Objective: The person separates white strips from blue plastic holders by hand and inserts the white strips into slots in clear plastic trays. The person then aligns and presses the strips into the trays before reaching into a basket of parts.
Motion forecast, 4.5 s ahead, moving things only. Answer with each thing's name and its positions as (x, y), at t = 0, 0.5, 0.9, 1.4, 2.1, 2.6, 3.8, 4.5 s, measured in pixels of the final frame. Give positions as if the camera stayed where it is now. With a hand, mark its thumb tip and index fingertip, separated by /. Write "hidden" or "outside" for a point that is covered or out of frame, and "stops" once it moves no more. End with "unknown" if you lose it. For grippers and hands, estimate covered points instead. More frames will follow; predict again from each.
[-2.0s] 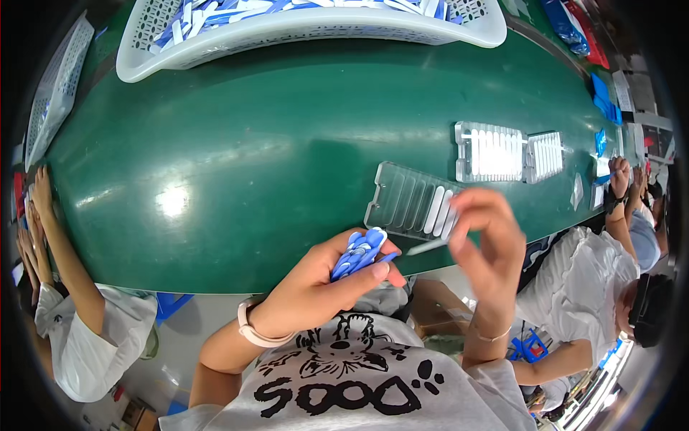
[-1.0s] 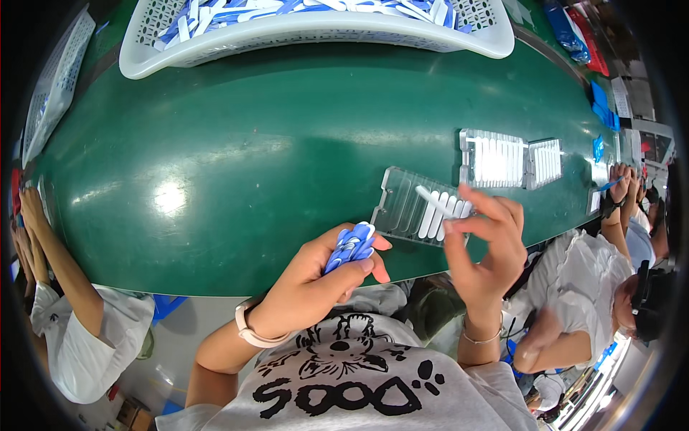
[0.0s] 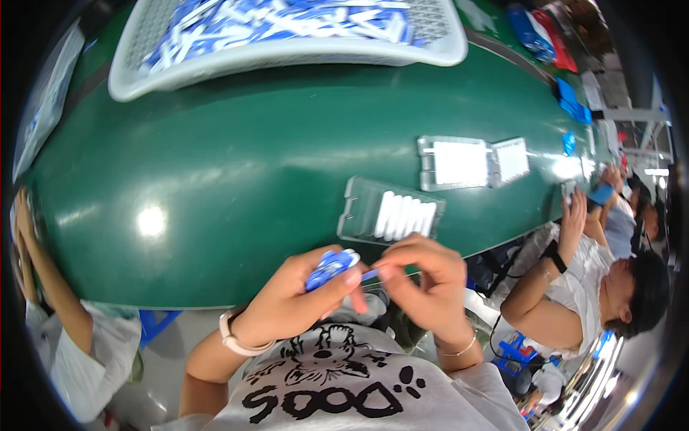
bunch of blue and white strips: (332, 268) (335, 267) (340, 265) (325, 245) (317, 268) (299, 256) (290, 250) (291, 252)
white and blue strip: (374, 274) (382, 264) (385, 250) (375, 215) (370, 212) (370, 212) hidden hidden
white and blue strip: hidden hidden hidden (341, 248) (362, 264) (369, 256) (364, 205) (363, 204)
left hand: (359, 272)/(363, 282) (359, 273)/(360, 281) (359, 260)/(355, 261) (341, 266)/(359, 233) (352, 276)/(346, 280) (324, 258)/(336, 255) (313, 253)/(327, 252) (314, 256)/(324, 254)
right hand: (384, 272)/(380, 265) (401, 263)/(393, 251) (402, 260)/(400, 237) (381, 254)/(377, 241) (389, 264)/(385, 237) (387, 264)/(387, 257) (374, 225)/(376, 176) (373, 200)/(384, 183)

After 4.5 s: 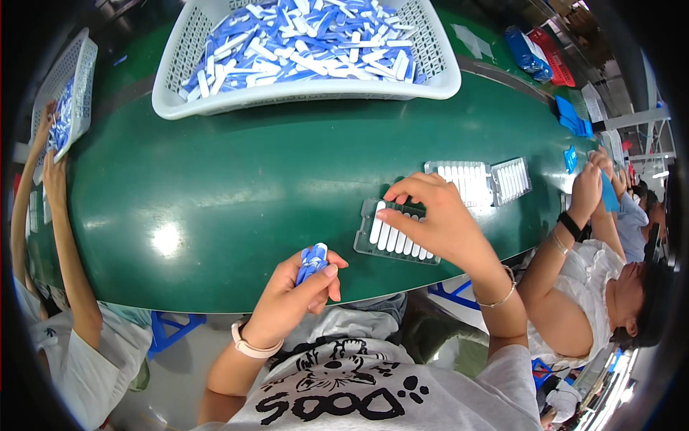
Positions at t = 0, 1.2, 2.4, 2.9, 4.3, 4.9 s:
bunch of blue and white strips: (312, 263) (302, 263) hidden hidden (292, 222) (298, 211)
clear plastic slotted tray: (399, 232) (426, 183) stops
white and blue strip: (377, 222) (402, 188) stops
left hand: (333, 266)/(342, 266) (321, 266)/(329, 268) (252, 129)/(264, 190) (270, 159)/(288, 196) (281, 159)/(301, 220) (288, 173)/(302, 226)
right hand: (385, 218)/(395, 203) (426, 255)/(436, 187) (279, 245)/(264, 163) (282, 230)/(281, 176) (293, 251)/(289, 198) (293, 242)/(290, 186)

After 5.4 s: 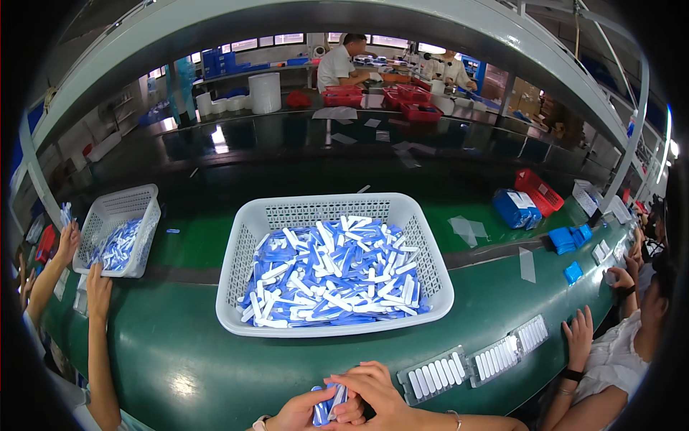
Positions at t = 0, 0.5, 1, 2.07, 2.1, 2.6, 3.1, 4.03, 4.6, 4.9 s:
bunch of blue and white strips: (328, 402) (330, 397) (338, 399) (343, 390) (343, 389) (328, 373) (320, 385) (309, 387) (315, 409) (323, 388)
left hand: (331, 382)/(346, 398) (333, 387)/(354, 408) (321, 367)/(357, 391) (329, 375)/(361, 383) (330, 375)/(362, 381) (327, 363)/(352, 355) (327, 378)/(333, 379) (315, 371)/(325, 379) (330, 396)/(337, 387) (337, 383)/(339, 396)
right hand: outside/(327, 376) (331, 426)/(326, 386) (335, 418)/(336, 381) (342, 406)/(342, 385) (342, 405)/(342, 384) (342, 404)/(353, 354) (334, 408)/(333, 366) (318, 413)/(317, 374) (317, 425)/(311, 376) (383, 394)/(392, 363)

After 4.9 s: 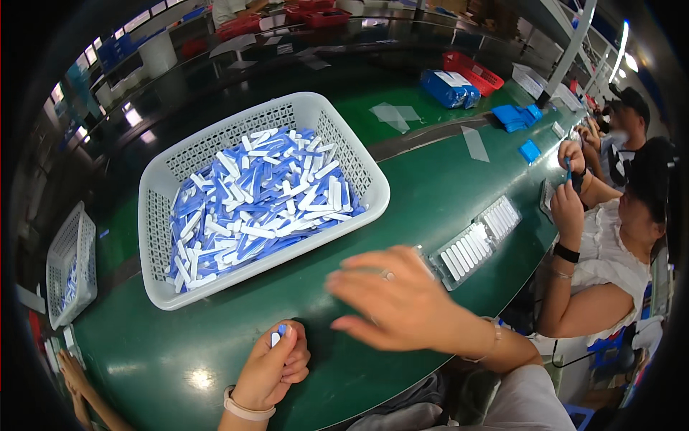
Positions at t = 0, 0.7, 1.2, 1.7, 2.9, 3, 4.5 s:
bunch of blue and white strips: (279, 336) (289, 333) (290, 331) (288, 333) (279, 349) (278, 349) (274, 351)
clear plastic slotted tray: (420, 264) (396, 286) stops
left hand: (291, 325)/(300, 340) (309, 327)/(308, 339) (312, 324)/(306, 338) (308, 326)/(306, 336) (281, 326)/(290, 323) (278, 325)/(291, 320) (274, 323)/(278, 337)
right hand: (342, 326)/(336, 286) (410, 312)/(414, 282) (417, 313)/(421, 289) (418, 309)/(420, 273) (286, 366)/(257, 325) (284, 365)/(257, 324) (286, 379)/(262, 334)

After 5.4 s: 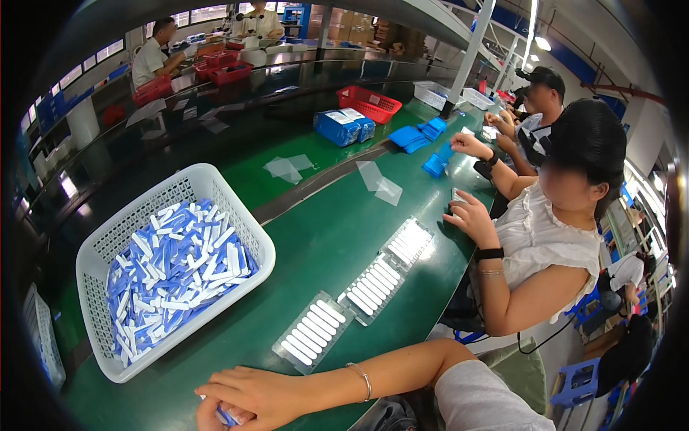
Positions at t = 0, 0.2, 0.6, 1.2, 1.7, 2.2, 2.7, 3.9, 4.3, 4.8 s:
bunch of blue and white strips: (221, 411) (219, 410) (205, 398) (230, 408) outside outside outside outside outside outside
clear plastic slotted tray: (458, 200) (458, 200) (458, 200) (338, 233) (312, 411) stops
white and blue strip: hidden hidden hidden hidden outside (340, 409) (353, 392) (338, 398) stops
white and blue strip: hidden hidden hidden hidden hidden hidden hidden outside (334, 399) (339, 397)
left hand: (212, 383)/(222, 398) (210, 382)/(223, 394) (205, 379)/(222, 401) (237, 397)/(246, 398) outside outside/(326, 429) outside outside outside outside
right hand: (240, 429)/(203, 388) (240, 428)/(202, 388) (271, 407)/(247, 392) (367, 229)/(333, 211) (340, 425)/(309, 389) (344, 405)/(339, 398) (367, 407)/(361, 400) outside/(337, 427) (356, 411)/(346, 406) (361, 422)/(353, 404)

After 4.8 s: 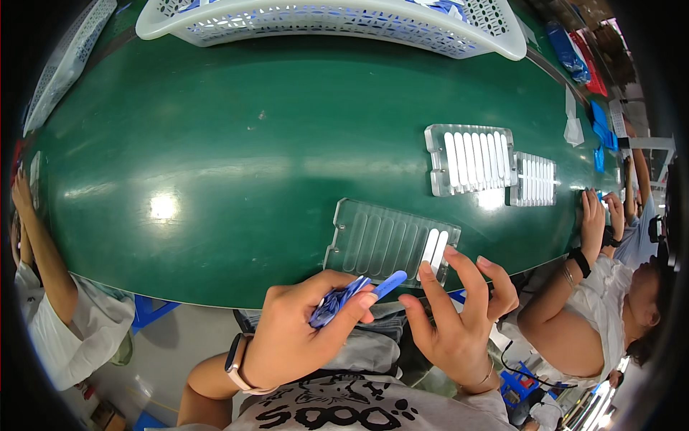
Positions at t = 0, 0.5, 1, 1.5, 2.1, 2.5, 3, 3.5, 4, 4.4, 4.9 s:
bunch of blue and white strips: (340, 302) (345, 302) (339, 300) (343, 303) (343, 300) (341, 301) (326, 292) (309, 288) (272, 281) (290, 286) (294, 283)
white and blue strip: (385, 287) (409, 303) (414, 245) (413, 247) (411, 248) (405, 243) stops
white and blue strip: hidden hidden (374, 297) (379, 308) (374, 304) (372, 302) (391, 295) (369, 321) (386, 254) stops
white and blue strip: hidden hidden hidden hidden hidden hidden hidden hidden (340, 289) (369, 295) (382, 251)
left hand: (366, 296)/(363, 293) (377, 312)/(389, 301) (366, 307)/(367, 303) (363, 317)/(366, 307) (361, 312)/(379, 288) (362, 311)/(376, 292) (355, 305)/(365, 294) (339, 299)/(354, 284) (308, 276)/(311, 281) (323, 285)/(332, 289) (311, 288)/(323, 267)
right hand: (411, 300)/(432, 274) (435, 295)/(443, 286) (427, 241)/(456, 213) (397, 307)/(389, 299) (430, 225)/(434, 212) (387, 314)/(380, 286) (422, 303)/(431, 282) (388, 331)/(391, 338) (403, 240)/(416, 229) (398, 295)/(401, 292) (404, 249)/(414, 220)

